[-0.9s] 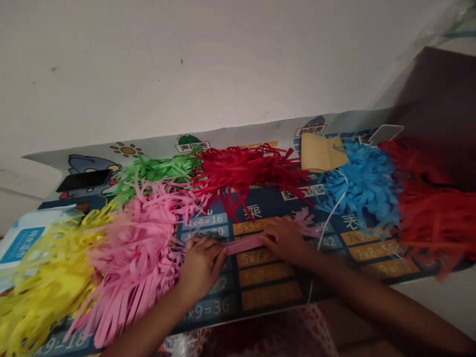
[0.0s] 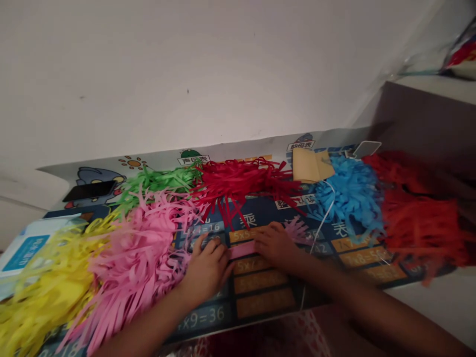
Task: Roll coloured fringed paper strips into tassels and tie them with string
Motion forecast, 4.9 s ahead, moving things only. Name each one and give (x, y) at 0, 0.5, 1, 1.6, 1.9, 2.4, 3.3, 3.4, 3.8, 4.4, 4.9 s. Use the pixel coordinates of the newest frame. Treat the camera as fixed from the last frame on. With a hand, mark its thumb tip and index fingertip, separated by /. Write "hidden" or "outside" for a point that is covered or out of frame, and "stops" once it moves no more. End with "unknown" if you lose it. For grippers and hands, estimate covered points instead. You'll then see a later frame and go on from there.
pink fringed paper strip: (242, 250) (234, 253) (240, 251) (239, 249) (239, 248) (236, 254) (244, 255) (244, 255) (243, 250) (234, 276) (249, 267)
left hand: (230, 260)/(232, 254) (233, 260)/(232, 255) (222, 259)/(226, 259) (222, 253)/(224, 255) (231, 257)/(234, 255) (228, 256)/(233, 254) (231, 264)/(236, 262) (234, 264)/(239, 262) (236, 253)/(237, 256) (222, 283)/(233, 277) (245, 277)/(256, 269)
right hand: (255, 246)/(256, 248) (241, 251)/(242, 250) (254, 247)/(256, 249) (256, 240)/(259, 240) (249, 246)/(250, 249) (243, 252)/(242, 253) (255, 251)/(254, 252) (252, 254)/(253, 253) (247, 251)/(249, 253) (232, 283)/(239, 284) (248, 268)/(250, 270)

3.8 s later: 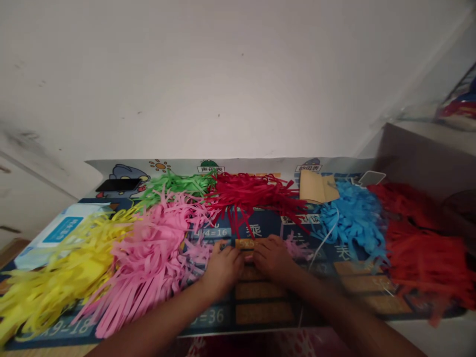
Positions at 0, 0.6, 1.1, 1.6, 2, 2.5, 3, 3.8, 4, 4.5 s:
pink fringed paper strip: (248, 258) (243, 272) (256, 267) (253, 259) (253, 265) (257, 264) (259, 265) (235, 274) (237, 273) (233, 284)
white string: (312, 260) hidden hidden hidden hidden hidden hidden (289, 272) (285, 279) (250, 275)
left hand: (241, 260)/(242, 264) (233, 276)/(242, 273) (252, 275)/(262, 271) (254, 261)/(258, 262) (251, 267)/(260, 265) (254, 267)/(258, 268) (256, 265)/(258, 270) (237, 258)/(241, 272) (243, 264)/(248, 268) (239, 272)/(242, 277)
right hand: (252, 259)/(254, 262) (241, 276)/(246, 281) (255, 267)/(257, 269) (259, 257)/(265, 261) (259, 257)/(262, 261) (260, 264)/(262, 267) (261, 268)/(262, 272) (297, 210)/(293, 210) (281, 238)/(280, 239) (247, 273)/(244, 277)

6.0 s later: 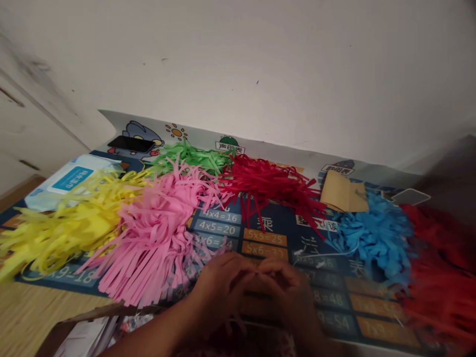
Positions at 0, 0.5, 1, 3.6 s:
pink fringed paper strip: (251, 275) (250, 278) (252, 286) hidden
white string: (259, 273) (261, 276) (261, 284) (300, 282)
left hand: (251, 271)/(255, 276) (253, 275)/(254, 278) (261, 281)/(258, 286) unknown
right hand: (259, 274)/(258, 276) (261, 275)/(258, 279) (257, 285)/(260, 290) (369, 251)/(361, 252)

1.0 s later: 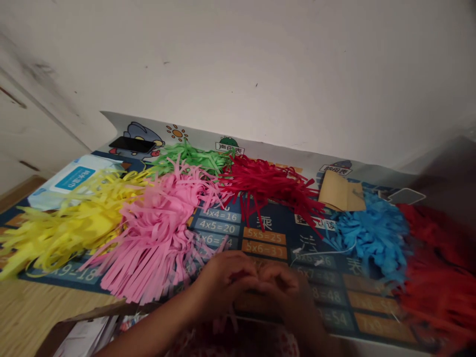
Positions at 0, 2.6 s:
white string: (260, 281) (298, 280)
right hand: (256, 281)/(259, 286) (365, 249)/(357, 250)

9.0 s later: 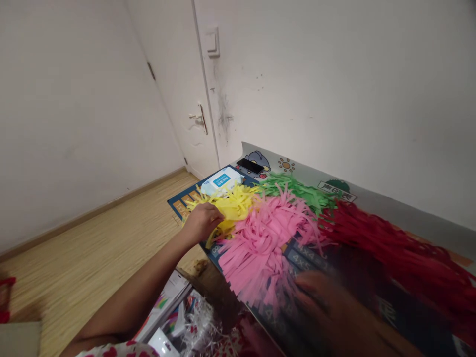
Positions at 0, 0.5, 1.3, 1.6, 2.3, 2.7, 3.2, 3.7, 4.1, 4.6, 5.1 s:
yellow fringed paper strip: (227, 211) (228, 215) (226, 216) (227, 216) (228, 217) (227, 220) (225, 220) (224, 222) (224, 217) (213, 207) (221, 200)
left hand: (222, 218)/(223, 222) (227, 225)/(223, 226) (225, 212)/(225, 214) (225, 210)/(226, 213) (231, 221)/(229, 214) (226, 216)/(227, 219) (223, 219)/(223, 222) (220, 221)/(221, 225) (222, 222)/(220, 213) (208, 195)/(215, 188) (221, 180)/(230, 179)
right hand: (296, 288)/(294, 284) (229, 222)/(229, 228) (232, 213)/(231, 216) (232, 213)/(232, 215) (234, 214)/(233, 217) (232, 218)/(232, 221) (229, 221)/(227, 224) (229, 222)/(228, 225) (232, 224)/(229, 228) (232, 229)/(226, 218) (227, 215)/(230, 216)

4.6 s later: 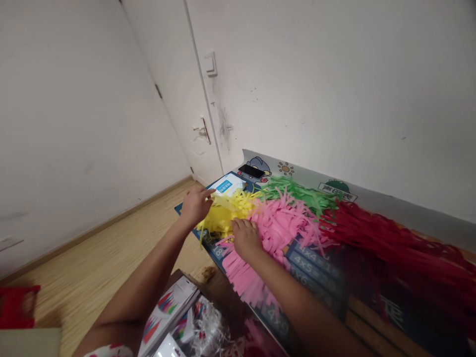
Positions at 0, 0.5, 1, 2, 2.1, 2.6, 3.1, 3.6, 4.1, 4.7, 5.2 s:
yellow fringed paper strip: (216, 211) (224, 205) (229, 149) (374, 340) (379, 351) (379, 325) (362, 349) outside (368, 339) (366, 335) (379, 335)
left hand: (211, 200)/(218, 193) (222, 186)/(231, 184) (227, 125)/(233, 119) (343, 343)/(356, 336) (346, 342)/(359, 338) unknown
right hand: (235, 232)/(230, 222) (231, 218)/(234, 220) (228, 231)/(227, 221) unknown

